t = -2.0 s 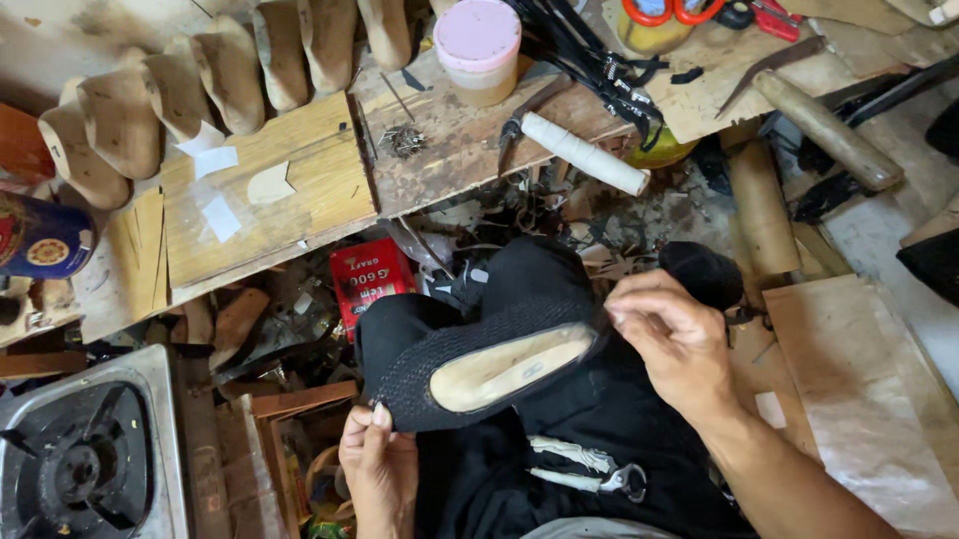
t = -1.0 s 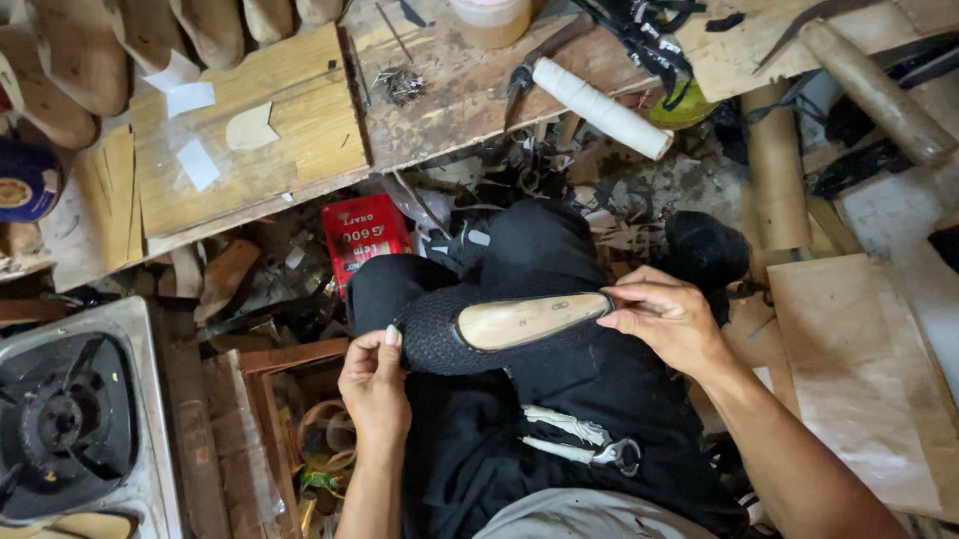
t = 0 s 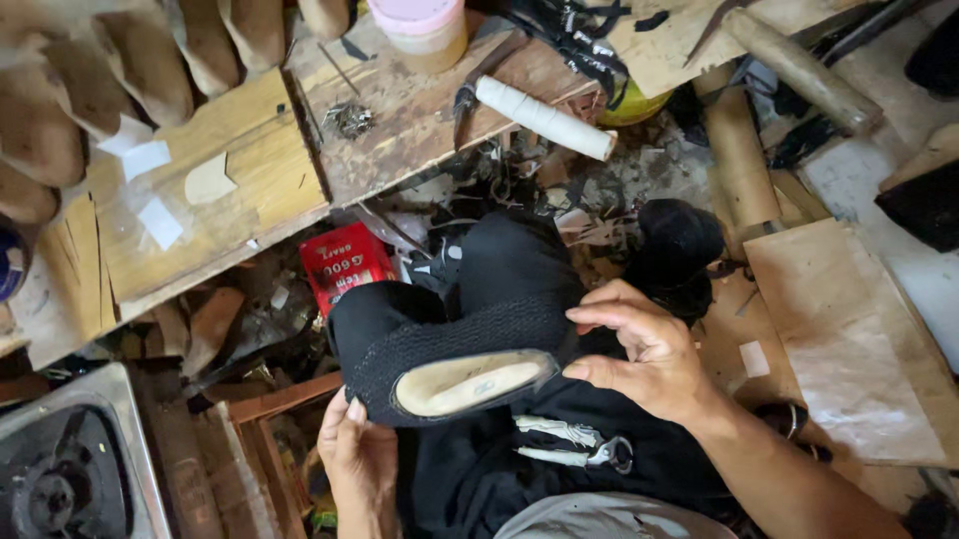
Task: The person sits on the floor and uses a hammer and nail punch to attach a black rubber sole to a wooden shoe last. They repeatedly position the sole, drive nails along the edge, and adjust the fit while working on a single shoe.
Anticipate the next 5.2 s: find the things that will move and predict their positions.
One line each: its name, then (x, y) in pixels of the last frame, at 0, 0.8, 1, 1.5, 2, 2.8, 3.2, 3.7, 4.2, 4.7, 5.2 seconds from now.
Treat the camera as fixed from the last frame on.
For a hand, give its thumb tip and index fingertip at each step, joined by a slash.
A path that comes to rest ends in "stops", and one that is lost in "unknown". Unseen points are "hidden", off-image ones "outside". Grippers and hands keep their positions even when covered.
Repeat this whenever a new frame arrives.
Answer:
black mesh shoe on wooden last: (462, 371) (487, 312) (482, 295) (470, 278) (436, 348) (399, 365) (433, 389) (442, 372) (453, 370) (459, 376) (485, 395)
pincers with white-wrapped handles: (578, 445) (578, 445) (578, 445) (578, 445) (578, 445) (578, 445) (578, 445) (592, 435) (615, 378) (536, 357) (521, 351)
left hand: (354, 397)/(358, 368) (378, 361)/(361, 335) (394, 349)/(375, 330) (409, 370)/(390, 345) (398, 332)/(392, 301) (313, 343)/(316, 327) (365, 356)/(366, 344) (402, 335)/(404, 319) (420, 332)/(416, 306) (432, 342)/(420, 306) (459, 368)/(447, 317)
right hand: (576, 376)/(573, 319) (565, 312)/(573, 286) (466, 392)/(446, 362) (462, 358)/(443, 344) (455, 335)/(431, 257) (479, 376)/(474, 370) (526, 433)/(529, 392) (625, 439)/(596, 419) (657, 422)/(651, 398) (561, 385)/(568, 380) (524, 362)/(529, 366)

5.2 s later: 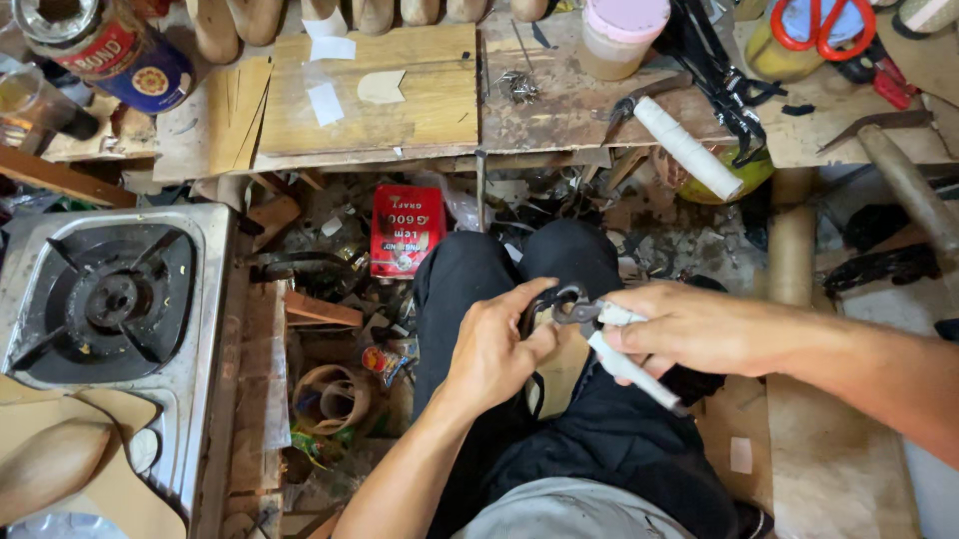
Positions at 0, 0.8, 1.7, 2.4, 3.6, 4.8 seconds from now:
black mesh shoe on wooden last: (559, 359) (553, 357) (541, 354) (522, 339) (505, 301) (559, 420)
pincers with white-wrapped handles: (608, 332) (585, 334) (564, 325) (604, 427) (606, 442) (606, 442)
left hand: (547, 328)/(549, 283) (549, 328)/(550, 283) (529, 329)/(531, 273) (502, 311)/(498, 263) (445, 304)/(455, 289) (515, 403)/(529, 360)
right hand: (611, 341)/(605, 349) (588, 351)/(594, 344) (562, 339)/(574, 337) (615, 440)/(623, 427) (565, 353)/(576, 304) (617, 390)/(613, 382)

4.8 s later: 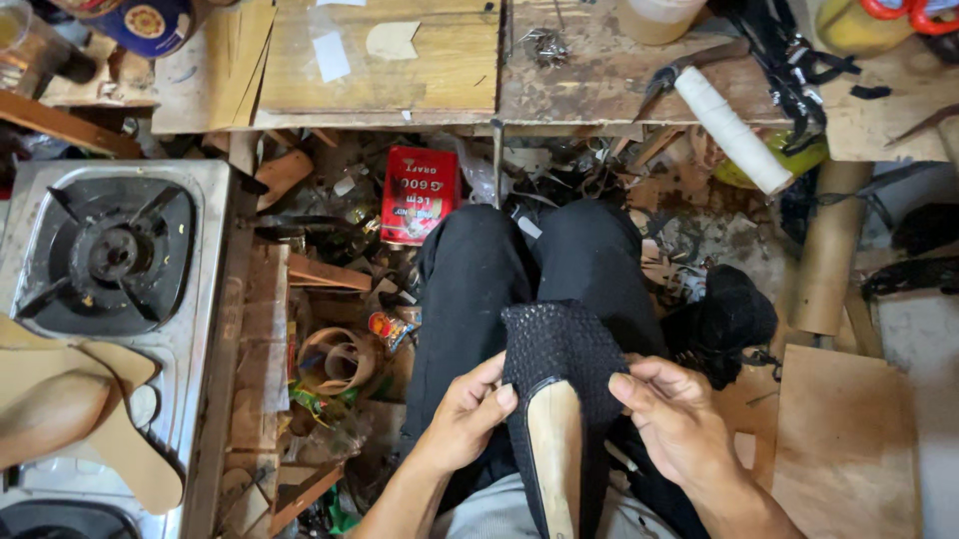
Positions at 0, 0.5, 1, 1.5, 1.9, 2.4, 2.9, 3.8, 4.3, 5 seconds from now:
black mesh shoe on wooden last: (559, 412) (558, 412) (557, 384) (563, 415) (560, 442) (559, 442) (562, 235) (531, 281) (538, 274) (542, 276)
pincers with white-wrapped handles: (619, 455) (619, 455) (619, 455) (619, 455) (600, 444) (583, 433) (570, 426) (624, 287) (628, 274) (668, 273)
left hand: (514, 393)/(533, 347) (503, 373)/(495, 378) (505, 329)/(498, 345) (509, 359)/(501, 370) (502, 382)/(499, 386) (488, 387)/(593, 390) (583, 281)/(547, 228) (587, 308)/(575, 276) (591, 303)/(572, 278) (587, 306)/(576, 266)
right hand: (623, 385)/(620, 376) (621, 381)/(626, 371) (596, 325)/(603, 327) (604, 356)/(611, 357) (602, 387)/(597, 376) (595, 399)/(550, 372) (582, 466)/(597, 432) (624, 295)/(618, 300) (629, 298)/(638, 295) (645, 274)/(633, 284)

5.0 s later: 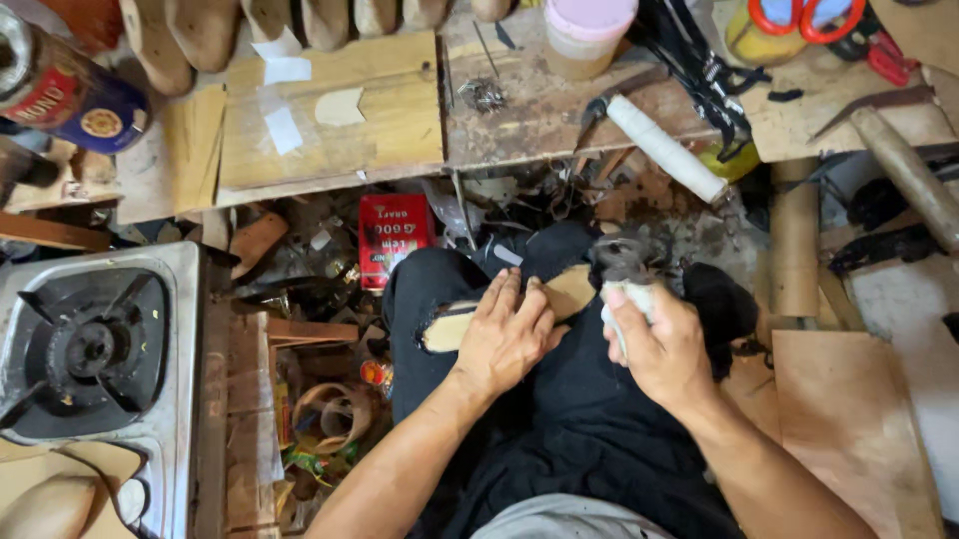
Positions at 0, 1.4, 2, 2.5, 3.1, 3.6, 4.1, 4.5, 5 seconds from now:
black mesh shoe on wooden last: (512, 307) (499, 294) (512, 306) (498, 295) stops
pincers with white-wrapped handles: (623, 292) (530, 377) (535, 394) (507, 370) (531, 369) (527, 350) (533, 352) (527, 360) (570, 365)
left hand: (561, 329)/(543, 292) (456, 347)/(437, 319) (478, 380)/(468, 364) (462, 356)/(449, 338) (480, 346)/(476, 310) (467, 337)/(466, 304) (490, 325)/(475, 316) (472, 325)/(466, 302) (469, 331)/(463, 300)
right hand: (608, 293)/(600, 303) (530, 389)/(522, 394) (545, 415)/(537, 382) (508, 376)/(505, 350) (535, 375)/(520, 360) (523, 353)/(518, 331) (541, 365)/(534, 341) (531, 371)/(531, 367) (548, 347)/(540, 338)

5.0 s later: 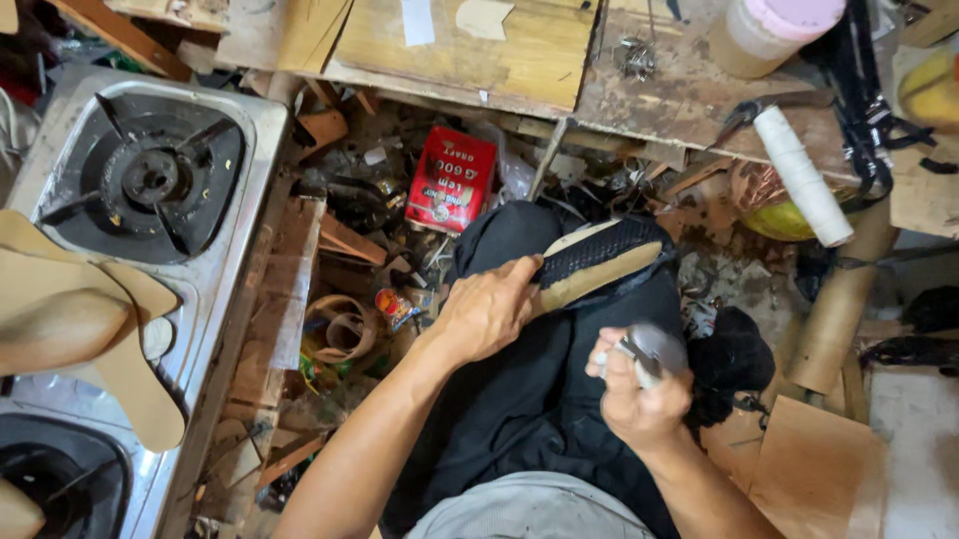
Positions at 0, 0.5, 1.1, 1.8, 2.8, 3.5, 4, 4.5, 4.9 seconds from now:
black mesh shoe on wooden last: (578, 268) (586, 293) (573, 295) (533, 279) (549, 311) (609, 348) (598, 354) stops
pincers with white-wrapped handles: (640, 359) (712, 319) (677, 404) (703, 386) (631, 393) (657, 328) (657, 345) (667, 326) (674, 345)
left hand: (531, 294)/(534, 262) (512, 321)/(528, 272) (504, 273)/(514, 240) (473, 250)/(497, 239) (548, 279)/(545, 241) (627, 324)/(616, 251) (631, 309)/(631, 255) (641, 328)/(634, 264) (644, 310)/(644, 263)
right hand: (617, 336)/(607, 324) (714, 289)/(692, 292) (612, 385)/(657, 358) (633, 376)/(663, 339) (615, 384)/(609, 394) (693, 360)/(658, 300) (661, 370)/(660, 318) (708, 366)/(682, 311) (668, 360)/(672, 319)

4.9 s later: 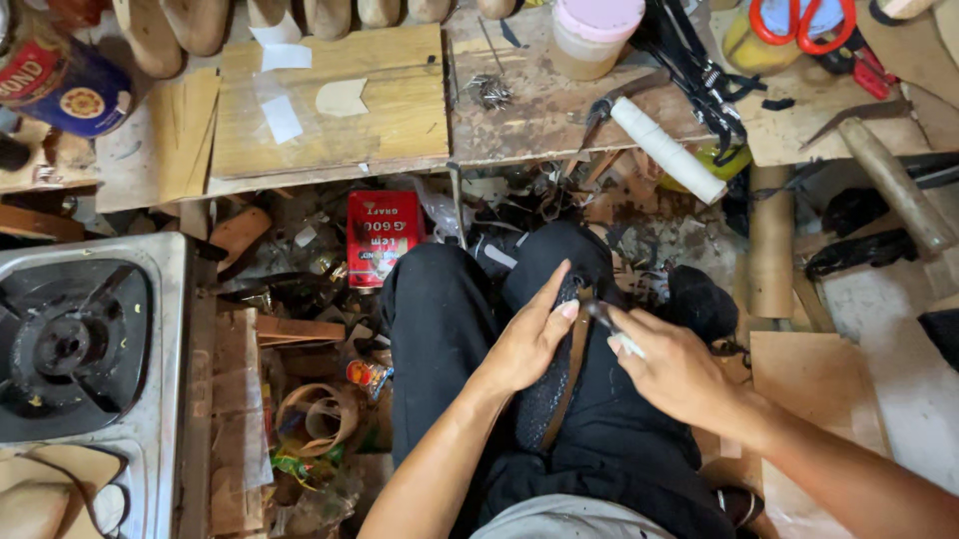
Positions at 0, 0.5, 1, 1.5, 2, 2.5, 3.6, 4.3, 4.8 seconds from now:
black mesh shoe on wooden last: (554, 367) (557, 371) (566, 379) (556, 370) (573, 385) (565, 371) stops
pincers with white-wrapped handles: (614, 331) (610, 319) (630, 319) (608, 343) (639, 326) (625, 314) (618, 337) stops
left hand: (575, 309)/(563, 264) (580, 318)/(567, 266) (595, 315)/(577, 268) (571, 302)/(571, 266) (607, 326)/(585, 274) (582, 307)/(572, 257) (589, 307)/(590, 272) (587, 308)/(585, 274) (592, 309)/(595, 275)
right hand: (614, 347)/(604, 308) (637, 341)/(606, 289) (642, 344)/(622, 305) (613, 357)/(604, 311) (666, 359)/(634, 303) (640, 332)/(618, 283) (622, 357)/(621, 301) (617, 359)/(622, 304) (619, 366)/(626, 314)

